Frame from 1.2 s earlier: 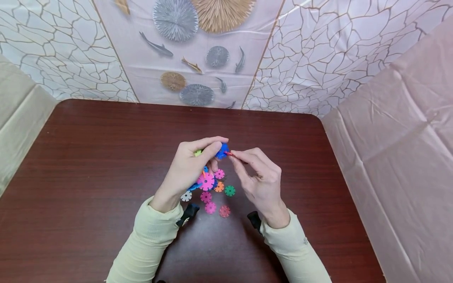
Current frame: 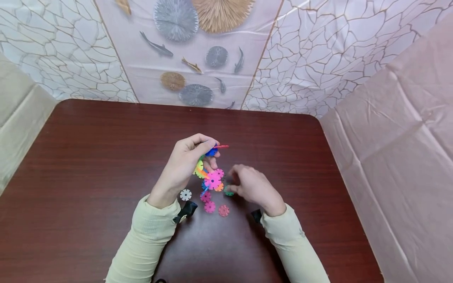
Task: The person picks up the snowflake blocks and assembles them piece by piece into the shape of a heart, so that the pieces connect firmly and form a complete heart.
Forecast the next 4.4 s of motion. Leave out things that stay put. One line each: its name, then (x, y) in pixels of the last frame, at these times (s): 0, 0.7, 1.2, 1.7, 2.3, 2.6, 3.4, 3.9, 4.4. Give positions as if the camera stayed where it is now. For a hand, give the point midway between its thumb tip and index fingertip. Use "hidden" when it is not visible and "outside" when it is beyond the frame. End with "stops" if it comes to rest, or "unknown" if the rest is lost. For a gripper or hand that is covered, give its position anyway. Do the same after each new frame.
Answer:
red snowflake block: (222, 147) (218, 143) (217, 143) (222, 148) (223, 151) (224, 153) (226, 156) (226, 154) (224, 152)
green snowflake block: (229, 191) (227, 187) (229, 169) (236, 152) stops
left hand: (222, 144) (218, 142) (220, 141) (223, 143) (227, 145) (228, 147) (231, 149) (230, 148) (228, 146)
right hand: (232, 180) (233, 189) (234, 169) (243, 151) (242, 150) (243, 151) (242, 154) (243, 154) (244, 151)

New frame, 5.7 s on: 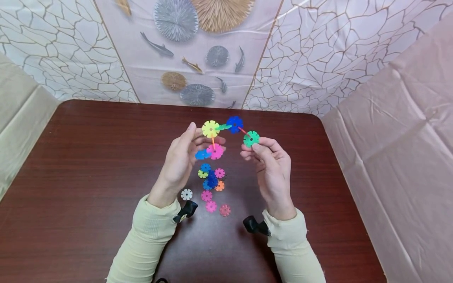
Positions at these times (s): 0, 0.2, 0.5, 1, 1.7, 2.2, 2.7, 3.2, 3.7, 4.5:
multicolored snowflake block chain: (224, 132) (228, 123) (227, 120) (213, 127) (198, 128) (192, 128) (191, 127) (184, 129) stops
red snowflake block: (243, 131) (247, 128) (244, 130) (230, 138) (213, 141) (207, 140) (205, 141) (200, 140) stops
green snowflake block: (251, 139) (252, 139) (246, 142) (231, 150) (214, 153) (207, 152) (206, 153) (202, 152) (204, 154) (205, 154)
pink snowflake block: (219, 173) (219, 173) (219, 173) (219, 173) (219, 173) (219, 173) (220, 172) (216, 158) (210, 166) (210, 166)
right hand: (258, 143) (258, 144) (253, 147) (238, 157) (223, 159) (226, 167) (224, 172) (225, 162) (218, 174) (218, 173)

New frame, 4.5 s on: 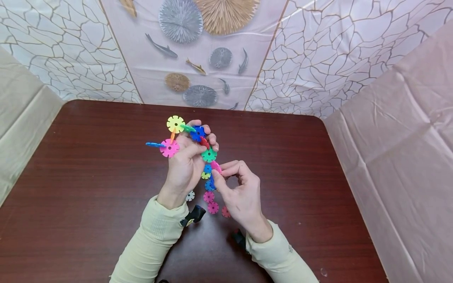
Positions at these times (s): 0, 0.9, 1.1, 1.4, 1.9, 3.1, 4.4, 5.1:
multicolored snowflake block chain: (188, 132) (189, 133) (191, 134) (196, 136) (194, 128) (193, 127) (185, 127) (186, 129)
red snowflake block: (205, 143) (207, 144) (208, 145) (212, 147) (211, 140) (207, 136) (197, 133) (200, 134)
green snowflake block: (209, 155) (211, 157) (212, 158) (216, 159) (215, 151) (211, 149) (206, 147) (202, 143)
pink snowflake block: (216, 167) (217, 168) (218, 169) (221, 169) (219, 163) (213, 161) (207, 156) (210, 156)
dark blue snowflake block: (215, 183) (215, 183) (215, 183) (215, 183) (215, 183) (215, 182) (217, 166) (215, 165)
left hand: (209, 134) (211, 135) (213, 136) (217, 139) (218, 132) (222, 130) (213, 127) (217, 133)
right hand: (221, 174) (222, 174) (223, 174) (224, 174) (222, 169) (220, 183) (224, 164) (222, 165)

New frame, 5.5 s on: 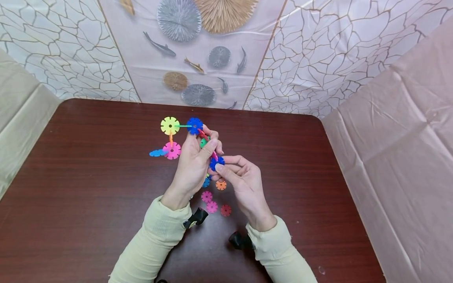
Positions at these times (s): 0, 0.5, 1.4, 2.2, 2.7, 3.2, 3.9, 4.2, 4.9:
multicolored snowflake block chain: (189, 128) (204, 120) (186, 131) (180, 133) (180, 134) (183, 135) (181, 137) (184, 139) (186, 141)
red snowflake block: (203, 134) (211, 125) (185, 134) (178, 136) (178, 136) (182, 136) (180, 138) (183, 140) (186, 141)
green snowflake block: (204, 143) (218, 135) (189, 145) (184, 146) (184, 146) (188, 147) (186, 150) (189, 151) (190, 153)
pink snowflake block: (214, 156) (220, 147) (197, 155) (193, 154) (189, 159) (194, 159) (193, 160) (196, 162) (198, 163)
dark blue snowflake block: (217, 164) (223, 156) (205, 164) (200, 163) (194, 169) (199, 169) (199, 170) (202, 171) (203, 172)
red snowflake block: (225, 210) (225, 210) (225, 210) hidden hidden (217, 180) (210, 182) stops
left hand: (219, 135) (220, 129) (190, 129) (187, 129) (185, 122) (186, 121) (182, 124) (184, 124) (188, 127)
right hand: (222, 163) (228, 159) (213, 172) (224, 203) (225, 201) (223, 182) (214, 186) stops

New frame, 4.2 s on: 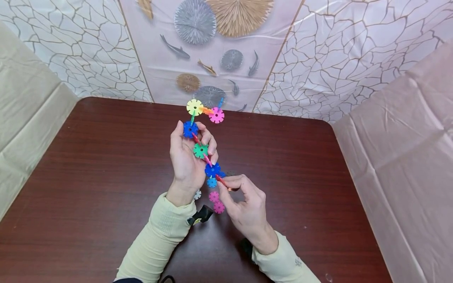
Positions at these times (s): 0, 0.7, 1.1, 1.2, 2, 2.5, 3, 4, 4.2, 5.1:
multicolored snowflake block chain: (197, 138) (199, 140) (199, 138) (200, 137) (201, 141) (199, 144) (198, 145) (203, 151) stops
red snowflake block: (196, 139) (199, 140) (198, 138) (200, 137) (201, 141) (197, 144) (196, 145) (201, 155) hidden hidden
green snowflake block: (201, 151) (203, 152) (203, 148) (205, 148) (205, 152) (202, 154) (200, 156) (205, 163) stops
pink snowflake block: (208, 161) (210, 162) (210, 158) (211, 159) (210, 162) (207, 165) (205, 167) (209, 174) stops
dark blue snowflake block: (213, 171) (215, 172) (214, 166) (215, 166) (215, 171) (213, 174) (210, 176) (214, 182) stops
red snowflake block: (222, 182) (221, 181) (222, 177) (221, 176) (219, 181) (218, 184) (215, 188) (218, 193) stops
orange snowflake block: (230, 185) (230, 185) (230, 185) (230, 185) (230, 185) (230, 185) (230, 185) (230, 177) (244, 153) (256, 127)
left hand: (198, 124) (201, 127) (202, 123) (203, 123) (205, 118) (211, 119) (209, 119) (223, 127) (225, 131) (228, 134)
right hand: (224, 184) (223, 183) (223, 181) (223, 180) (224, 181) (223, 184) (235, 167) (235, 177) (246, 155) (261, 123)

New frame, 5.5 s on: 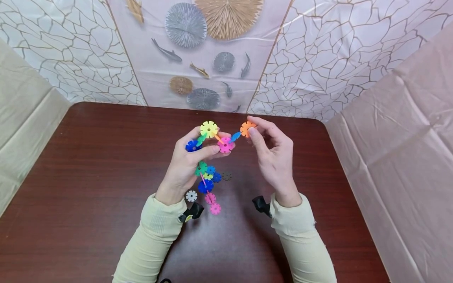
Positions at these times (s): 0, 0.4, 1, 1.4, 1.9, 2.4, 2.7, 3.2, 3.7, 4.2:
green snowflake block: (202, 168) (203, 170) (202, 169) (200, 168) (198, 168) (192, 164) (193, 165) (195, 166) (195, 169) (195, 171)
red snowflake block: (210, 196) (207, 194) (208, 195) (208, 197) (209, 197) (207, 199) (211, 196) (212, 199) (211, 203) (211, 206)
orange snowflake block: (248, 129) (247, 135) (246, 137) (244, 136) (242, 130) (230, 120) (225, 118) (228, 122) (231, 124) (231, 126)
dark brown snowflake block: (226, 177) (226, 177) (226, 177) (226, 177) (226, 177) (226, 177) (227, 174) (240, 135) (243, 132) (244, 133)
left hand: (223, 138) (226, 142) (225, 141) (224, 139) (220, 135) (212, 131) (206, 134) (210, 131) (212, 124) (210, 128)
right hand: (252, 125) (251, 130) (250, 133) (248, 133) (253, 128) (231, 173) (232, 173) (246, 136) stops

